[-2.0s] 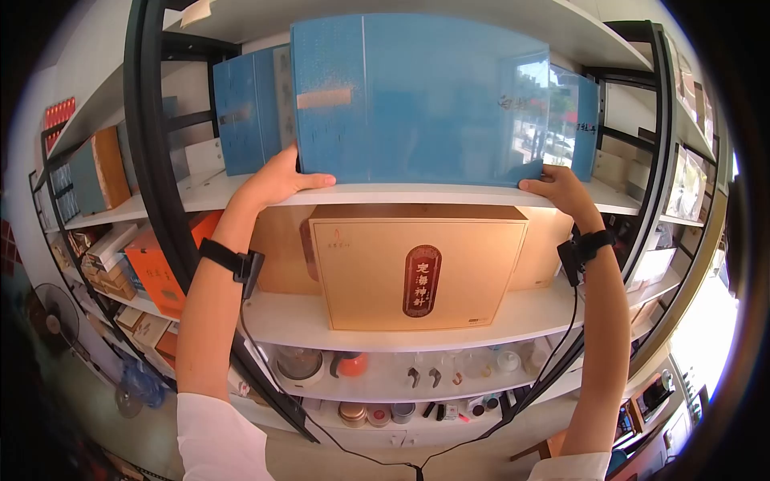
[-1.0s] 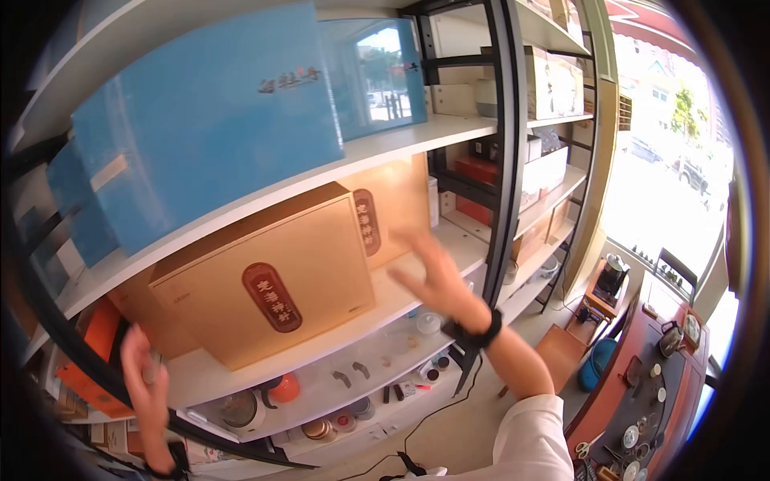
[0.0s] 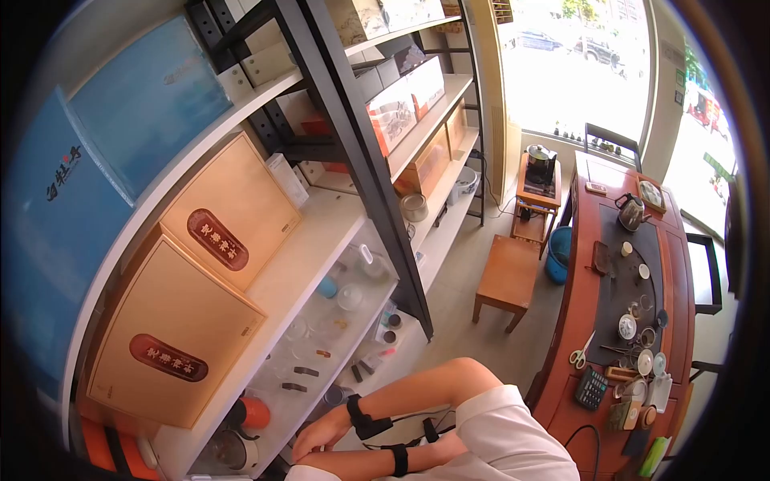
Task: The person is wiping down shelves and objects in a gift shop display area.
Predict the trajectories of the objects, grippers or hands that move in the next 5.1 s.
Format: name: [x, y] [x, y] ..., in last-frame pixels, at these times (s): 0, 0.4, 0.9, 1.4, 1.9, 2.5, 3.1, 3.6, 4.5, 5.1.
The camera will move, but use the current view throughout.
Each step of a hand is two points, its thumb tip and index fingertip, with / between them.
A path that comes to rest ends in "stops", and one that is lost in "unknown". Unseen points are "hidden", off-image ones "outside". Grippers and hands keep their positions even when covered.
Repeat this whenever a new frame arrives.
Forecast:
brown cloth: [630, 468] [630, 468] [630, 468] [630, 468] [630, 468] [630, 468] [635, 462] outside [250, 457] [209, 472]
left hand: [476, 450]/[480, 447] [462, 462]/[463, 460] outside outside outside outside outside outside outside outside
right hand: [293, 456]/[299, 466] [286, 448]/[296, 449] [274, 454]/[288, 452] outside unknown

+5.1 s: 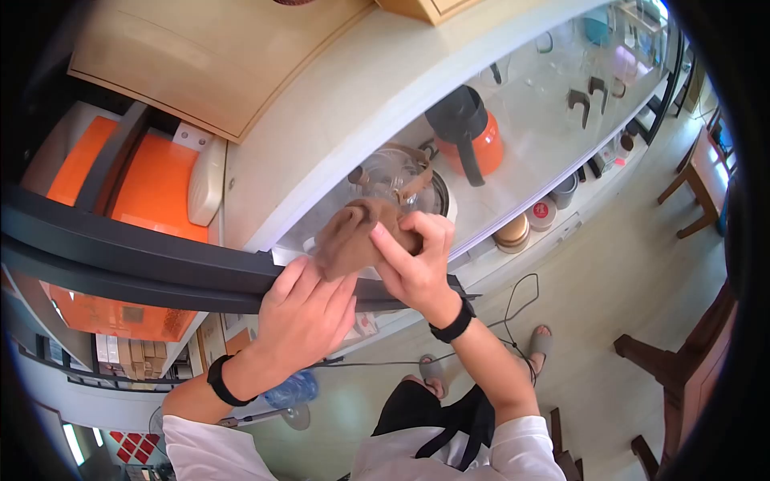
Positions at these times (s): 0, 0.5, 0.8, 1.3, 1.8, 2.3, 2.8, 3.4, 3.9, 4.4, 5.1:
brown cloth: [359, 237] [394, 164] [487, 141] [391, 199] [403, 234] [396, 264] [509, 200] [491, 184] [376, 184] [538, 113] [361, 240]
left hand: [345, 304]/[349, 266] [349, 305]/[353, 271] [350, 306]/[355, 277] [333, 311]/[352, 285] [335, 313]/[357, 288] [343, 311]/[362, 289] [346, 308]/[363, 286] [349, 310]/[362, 290] [353, 328]/[359, 317] [342, 317]/[371, 285] [352, 297]/[366, 271]
right hand: [390, 245]/[383, 218] [374, 220]/[389, 184] [469, 171]/[499, 150] [405, 227]/[400, 210] [421, 255]/[417, 239] [413, 284]/[408, 278] [502, 221]/[516, 209] [484, 211]/[499, 191] [391, 233]/[379, 210] [539, 138]/[561, 110] [386, 258]/[380, 222]

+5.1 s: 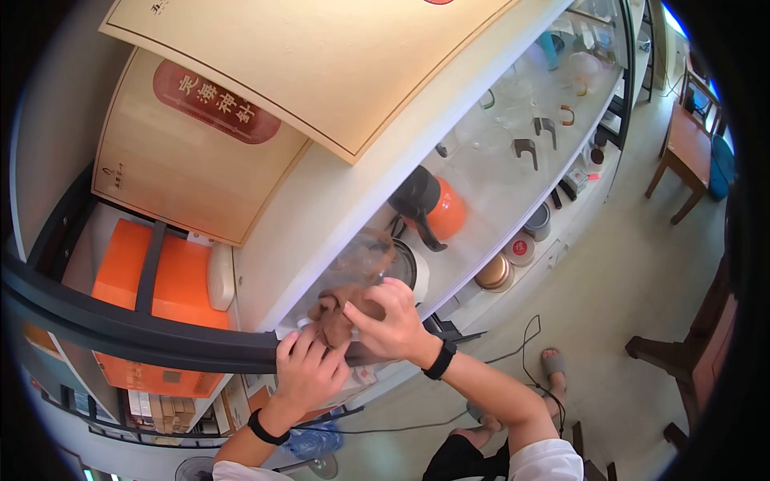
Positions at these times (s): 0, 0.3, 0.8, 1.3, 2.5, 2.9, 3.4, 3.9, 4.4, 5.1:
brown cloth: [342, 313] [444, 235] [423, 302] [530, 195] [549, 138] [429, 214] [431, 194] [460, 167] [462, 193] [487, 243]
left hand: [338, 356]/[345, 337] [336, 353]/[346, 340] [331, 358]/[345, 346] [333, 358]/[344, 348] [337, 352]/[335, 352] [330, 348]/[339, 333] [333, 347]/[341, 336] stops
right hand: [358, 326]/[344, 305] [454, 250]/[457, 235] [439, 302]/[434, 293] [522, 212]/[532, 196] [539, 156]/[555, 137] [452, 213]/[450, 197] [457, 203]/[442, 179] [476, 185]/[474, 146] [478, 207]/[475, 174] [497, 250]/[498, 224]

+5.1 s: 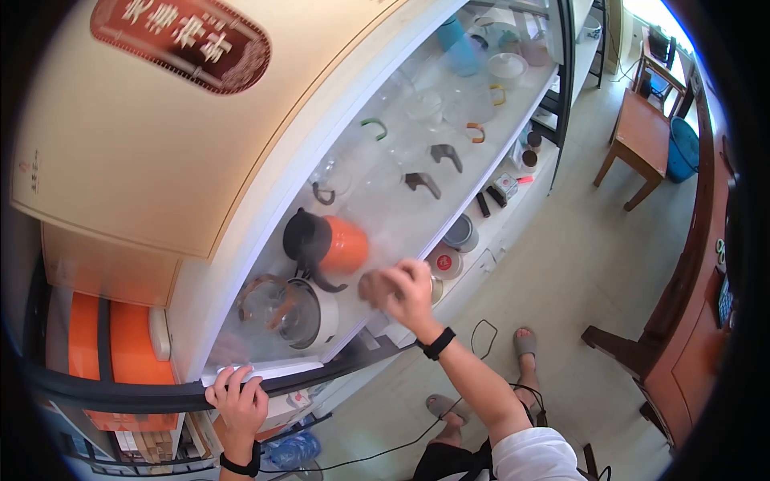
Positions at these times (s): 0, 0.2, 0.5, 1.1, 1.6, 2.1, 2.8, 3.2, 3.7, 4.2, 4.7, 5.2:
brown cloth: [377, 287] [458, 215] [525, 150] [412, 120] [407, 133] [416, 116] [404, 108] [468, 163] [486, 143] [526, 114] [484, 107] [420, 130]
left hand: [254, 388]/[257, 382] [265, 391]/[267, 384] [372, 338]/[371, 324] [437, 232]/[409, 205] [455, 234]/[419, 197] [428, 220]/[404, 196] [425, 244]/[405, 229] [442, 241]/[412, 198] [437, 247]/[408, 198] [447, 243]/[407, 203] [446, 249]/[408, 208] [451, 257]/[418, 210]
right hand: [391, 291]/[385, 270] [460, 230]/[473, 203] [523, 156]/[523, 146] [430, 148]/[431, 101] [428, 162]/[424, 114] [412, 130]/[410, 98] [421, 125]/[416, 87] [457, 182]/[474, 159] [482, 162]/[495, 141] [519, 129]/[528, 122] [490, 124]/[496, 94] [434, 145]/[431, 108]

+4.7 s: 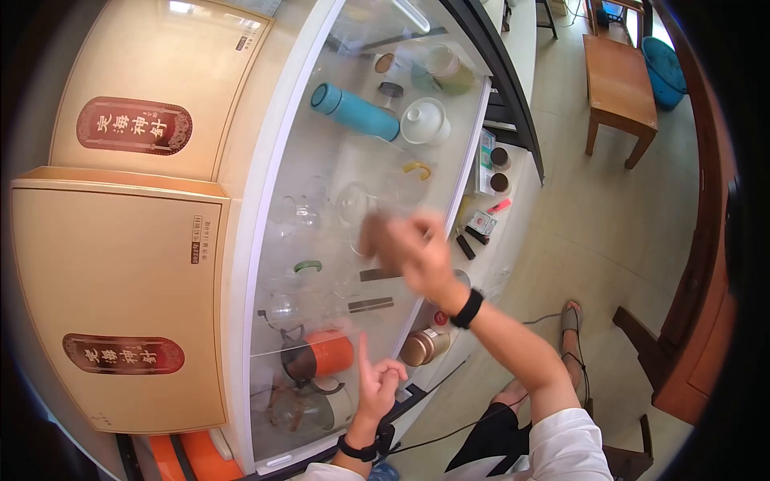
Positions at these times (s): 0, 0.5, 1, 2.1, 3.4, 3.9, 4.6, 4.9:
brown cloth: [383, 239] [304, 340] [281, 308] [347, 49] outside [474, 80] [367, 118] [378, 18]
left hand: [394, 368]/[357, 335] [405, 368]/[367, 334] [405, 366]/[370, 335] [398, 361]/[362, 339] [396, 352]/[359, 339] [396, 353]/[358, 341] [394, 353]/[358, 340] [397, 361]/[361, 346]
right hand: [400, 247]/[388, 223] [330, 329]/[299, 329] [308, 303]/[273, 295] [383, 63]/[355, 20] outside [476, 101]/[479, 80] [408, 130]/[381, 94] [397, 48]/[393, 5]

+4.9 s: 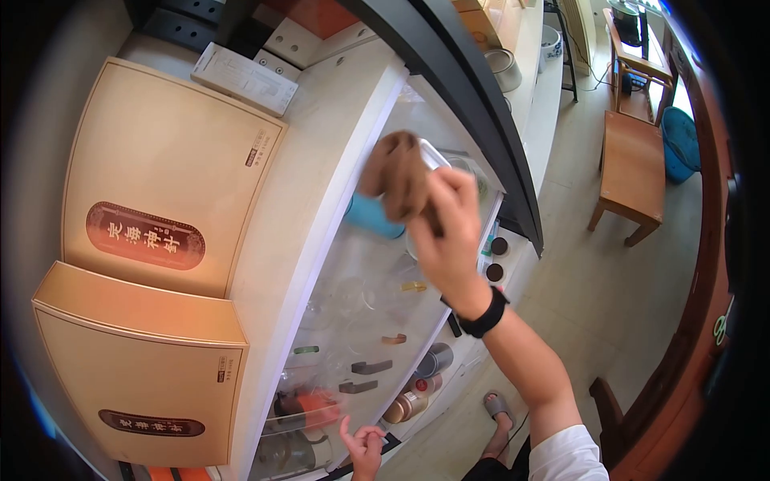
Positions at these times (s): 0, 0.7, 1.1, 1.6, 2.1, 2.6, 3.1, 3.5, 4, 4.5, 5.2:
brown cloth: [398, 176] [358, 259] [347, 393] [406, 323] [437, 301] [499, 196] [443, 298] [404, 368] [369, 415] [382, 400] [337, 447]
left hand: [375, 432]/[347, 416] [374, 435]/[345, 414] [376, 435]/[346, 412] [376, 435]/[346, 412] [370, 434]/[345, 413] [365, 438]/[341, 418] [364, 459]/[344, 439] [348, 477]/[333, 462] outside/[329, 473] outside/[336, 477] outside
right hand: [413, 210]/[417, 170] [381, 275]/[368, 250] [369, 378]/[340, 386] [420, 330]/[412, 312] [448, 303]/[442, 279] [498, 208]/[506, 182] [446, 311]/[452, 291] [402, 378]/[407, 366] [368, 421]/[369, 416] [378, 405]/[384, 398] [343, 448]/[334, 442]

